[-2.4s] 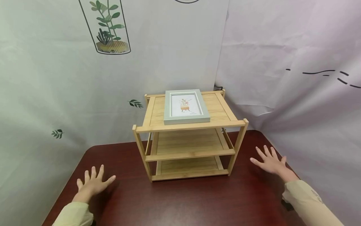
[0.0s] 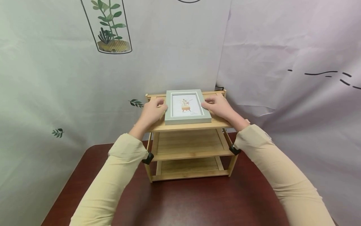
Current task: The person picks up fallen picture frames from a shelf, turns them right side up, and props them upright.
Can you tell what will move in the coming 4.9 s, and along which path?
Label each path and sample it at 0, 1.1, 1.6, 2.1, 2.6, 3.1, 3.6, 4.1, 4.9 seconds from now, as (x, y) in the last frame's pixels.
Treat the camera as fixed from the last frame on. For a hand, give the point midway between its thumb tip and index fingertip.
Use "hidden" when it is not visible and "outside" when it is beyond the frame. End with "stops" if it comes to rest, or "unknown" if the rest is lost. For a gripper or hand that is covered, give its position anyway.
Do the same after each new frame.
pale green picture frame: (187, 105) (187, 104) (187, 97) (188, 90) (190, 87) (192, 87) (194, 87) (196, 86) (198, 85)
left hand: (162, 101) (166, 102) (165, 97) (165, 93) (165, 92) (166, 93) (172, 94) (178, 95) (186, 96)
right hand: (200, 102) (201, 100) (203, 94) (206, 89) (212, 88) (213, 89) (213, 87) (210, 85) (208, 85)

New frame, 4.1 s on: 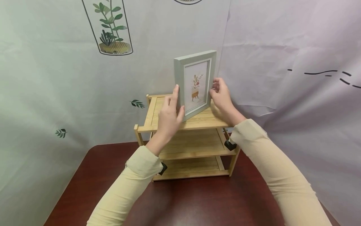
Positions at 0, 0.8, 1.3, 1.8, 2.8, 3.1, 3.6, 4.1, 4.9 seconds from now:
pale green picture frame: (196, 86) (198, 85) (198, 85) (197, 85) (197, 85) (196, 85) (194, 85) (188, 86) (184, 86)
left hand: (177, 95) (185, 96) (185, 97) (184, 97) (178, 105) (177, 105) (166, 97) (161, 97) (158, 100)
right hand: (209, 85) (207, 85) (208, 55) (182, 55) (179, 60) (179, 60) (176, 60) (165, 61) (157, 65)

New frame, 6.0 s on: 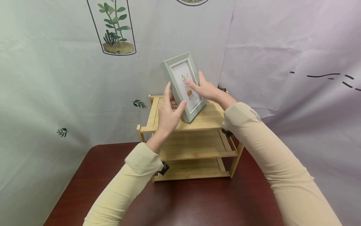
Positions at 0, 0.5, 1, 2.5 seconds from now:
right hand: (193, 74) (195, 78) (203, 84) (212, 93)

